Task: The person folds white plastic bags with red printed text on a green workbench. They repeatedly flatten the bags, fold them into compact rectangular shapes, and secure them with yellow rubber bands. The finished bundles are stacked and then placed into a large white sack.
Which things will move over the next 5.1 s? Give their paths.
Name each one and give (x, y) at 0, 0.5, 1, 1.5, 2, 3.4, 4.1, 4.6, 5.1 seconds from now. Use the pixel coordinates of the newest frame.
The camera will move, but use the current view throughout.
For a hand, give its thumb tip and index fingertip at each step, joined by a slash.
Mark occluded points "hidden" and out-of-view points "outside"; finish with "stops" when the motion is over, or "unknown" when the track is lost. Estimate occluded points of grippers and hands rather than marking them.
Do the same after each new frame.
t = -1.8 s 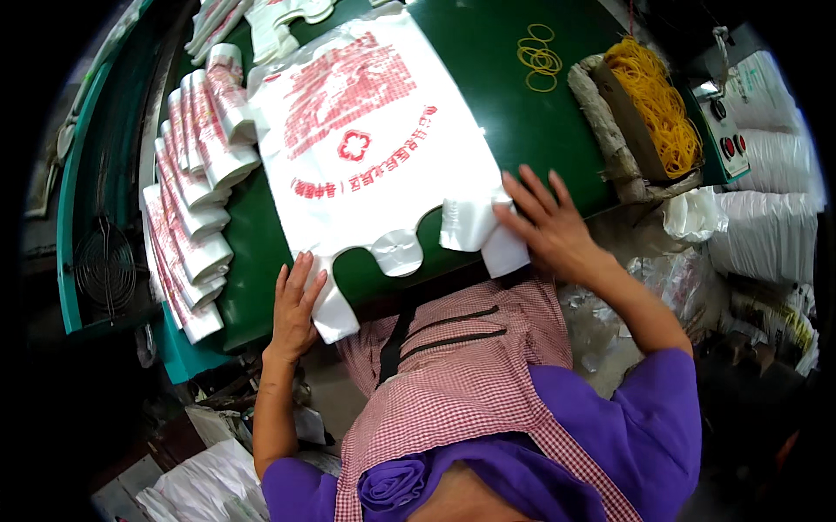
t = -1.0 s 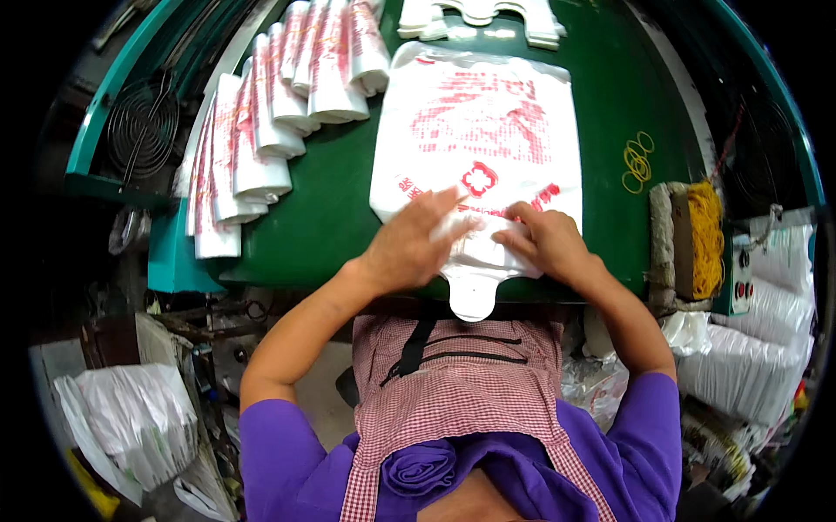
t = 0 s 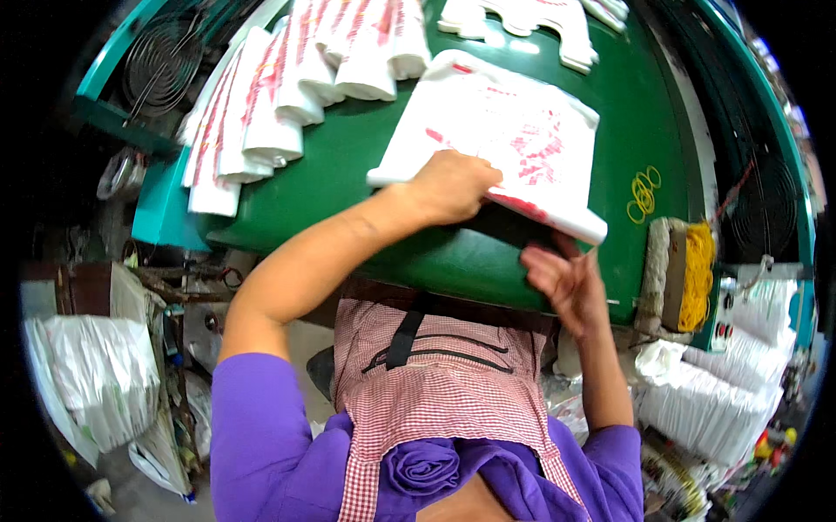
stack of white bags with red print: (503, 146) (488, 207) (473, 210) (491, 228) (479, 212) (464, 9) (427, 19) (430, 26) (430, 26)
stack of white bags with red print: (522, 16) (522, 16) (522, 16) (522, 16) (522, 16) (522, 16) (529, 15) (515, 145) (524, 148)
left hand: (469, 200)/(483, 190) (445, 227)/(466, 217) (437, 237)/(451, 228) (437, 262)/(472, 244) (486, 222)/(496, 182) (450, 68)/(464, 32) (430, 70)/(434, 51) (391, 279)/(428, 232) (452, 192)/(459, 188)
right hand: (581, 247)/(557, 225) (560, 243)/(548, 212) (544, 245)/(521, 225) (525, 302)/(529, 252) (593, 215)/(599, 206) (449, 42)/(457, 21) (543, 73)/(540, 72) (553, 329)/(550, 268) (592, 285)/(586, 272)

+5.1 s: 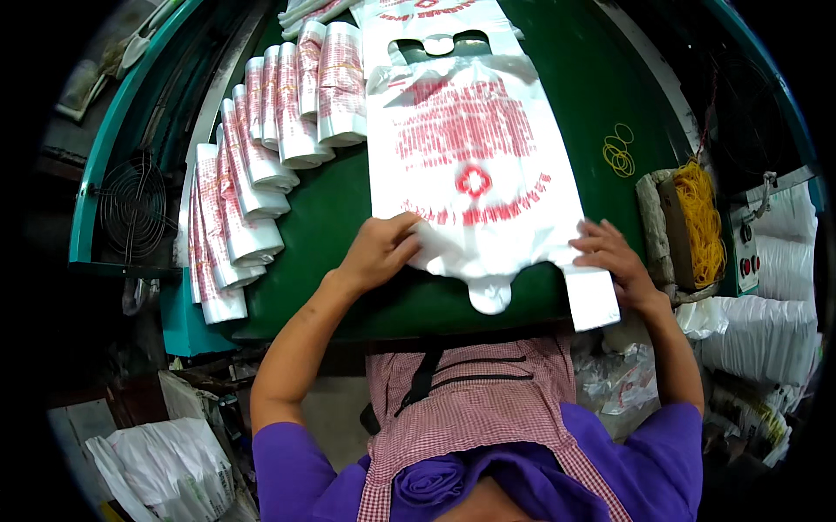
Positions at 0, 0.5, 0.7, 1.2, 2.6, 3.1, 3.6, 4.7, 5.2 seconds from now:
stack of white bags with red print: (468, 170) (493, 168) (518, 153) (514, 157) (476, 249) (468, 293) (442, 209) (360, 189) (340, 89)
left hand: (419, 239)/(425, 232) (447, 313)/(480, 273) (434, 228)/(455, 216) (435, 220)/(461, 189) (413, 224)/(412, 199) (450, 290)/(443, 263) (428, 193)/(440, 161) (309, 254)/(253, 244) (222, 215)/(211, 243)
right hand: (591, 271)/(579, 263) (494, 252)/(487, 231) (486, 218)/(488, 178) (489, 274)/(493, 224) (514, 223)/(526, 209) (608, 138)/(612, 135) (491, 191)/(481, 172) (398, 182)/(397, 130) (331, 80)/(339, 58)

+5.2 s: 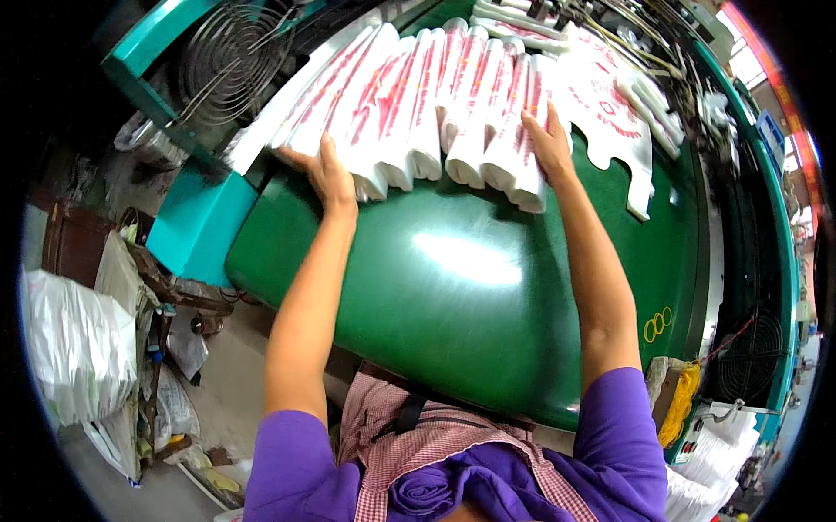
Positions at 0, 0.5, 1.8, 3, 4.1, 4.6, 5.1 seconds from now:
stack of white bags with red print: (509, 124) (517, 104) stops
stack of white bags with red print: (607, 104) (614, 118) (602, 306) (588, 292) (567, 355) (571, 375) (536, 366)
row of folded white bag bundles: (411, 107) (452, 88) stops
left hand: (324, 136)/(280, 149) (526, 181)/(539, 163) (468, 316)/(486, 314) (545, 285)/(556, 268) (526, 318)/(557, 332) (498, 387)/(531, 370) (524, 357)/(539, 321)
right hand: (523, 115)/(536, 100) (598, 159)/(601, 148) (573, 407)/(579, 391) (553, 342)/(578, 309) (574, 366)/(562, 354) (542, 417)/(560, 381) (629, 311)/(634, 307)

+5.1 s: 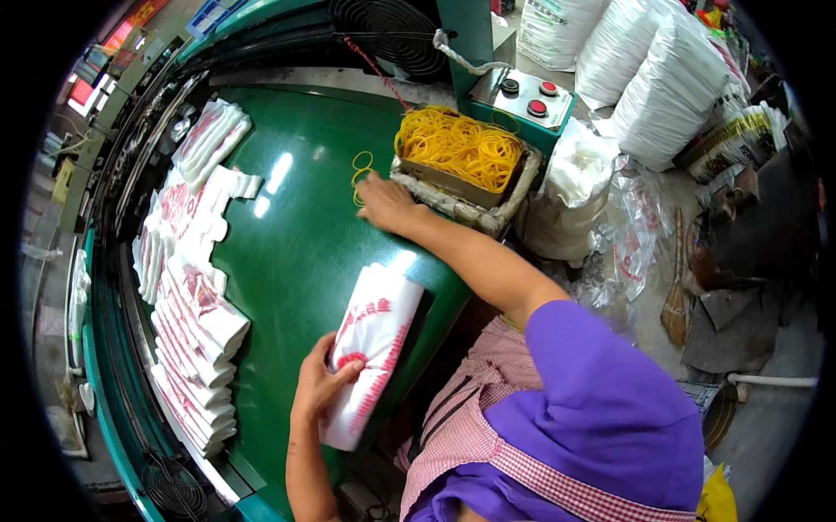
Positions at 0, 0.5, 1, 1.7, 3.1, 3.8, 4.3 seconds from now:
stack of white bags with red print: (370, 355) (307, 369) (279, 340) (286, 384) (203, 313) (212, 323) (212, 323)
stack of white bags with red print: (193, 209) (193, 209) (193, 209) (193, 209) (229, 218) (315, 323) (340, 306)
yellow rubber band: (361, 196) (349, 207) (316, 281) (281, 387) hidden hidden hidden
left hand: (360, 364)/(341, 337) (287, 382)/(278, 363) (267, 356)/(275, 327) (288, 361)/(286, 350) (237, 307)/(233, 300) (291, 376)/(281, 364) (281, 325)/(269, 312)
right hand: (355, 214)/(355, 203) (338, 190)/(334, 190) (292, 281)/(282, 266) (346, 403)/(331, 412) (259, 197)/(256, 192) (409, 346)/(406, 342) (343, 274)/(324, 249)

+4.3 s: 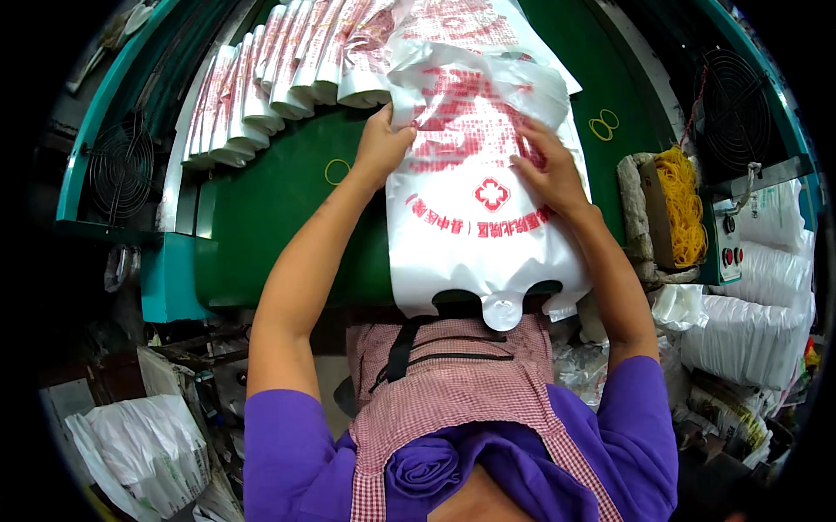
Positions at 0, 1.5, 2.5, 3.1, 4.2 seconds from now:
stack of white bags with red print: (483, 176) (455, 155) (455, 144) (442, 221) (467, 263)
left hand: (415, 128)/(412, 107) (442, 225)/(447, 184) (426, 206)/(443, 183) (414, 241)/(431, 233) (462, 272)/(460, 238)
right hand: (515, 160)/(523, 128) (470, 209)/(474, 194) (528, 244)/(507, 226) (546, 241)/(508, 240) (588, 130)/(596, 132)

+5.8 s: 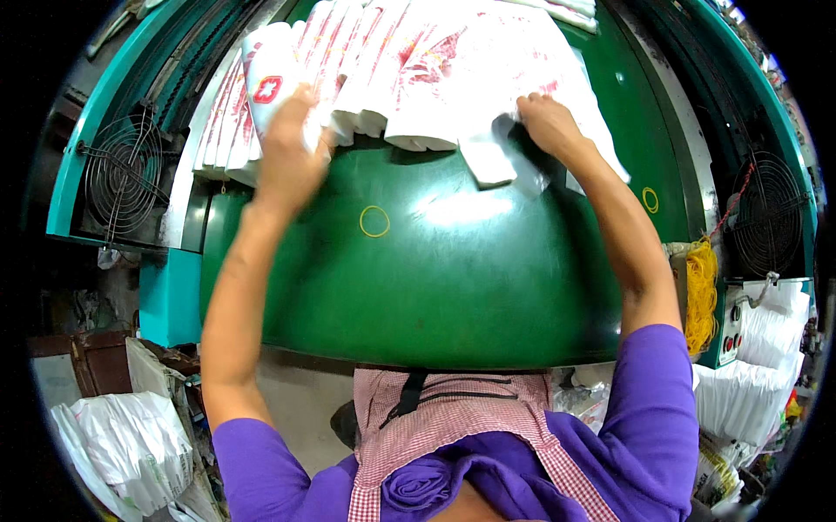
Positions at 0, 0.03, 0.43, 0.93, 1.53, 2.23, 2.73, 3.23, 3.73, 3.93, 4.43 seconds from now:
stack of white bags with red print: (277, 91) (277, 109) stops
stack of white bags with red print: (522, 78) (518, 87) (539, 236) (536, 238) (545, 240) (543, 206) (537, 207) (530, 264) (541, 275) (537, 297) (542, 285)
left hand: (326, 133)/(332, 103) (355, 158)/(366, 129) (436, 298)/(458, 276) (408, 365)/(457, 333) (458, 283)/(465, 271) (516, 289)/(536, 276) (512, 273)/(534, 242) (469, 318)/(491, 296) (521, 276)/(529, 259) (515, 313)/(514, 297) (541, 291)/(550, 248)
right hand: (528, 119)/(527, 118) (528, 128)/(526, 127) (578, 198)/(591, 158) (556, 141)/(552, 115) (593, 366)/(586, 353) (564, 261)/(565, 228) (548, 296)/(561, 256) (599, 276)/(594, 237) (592, 309)/(573, 288) (604, 322)/(595, 296) (632, 228)/(638, 229)

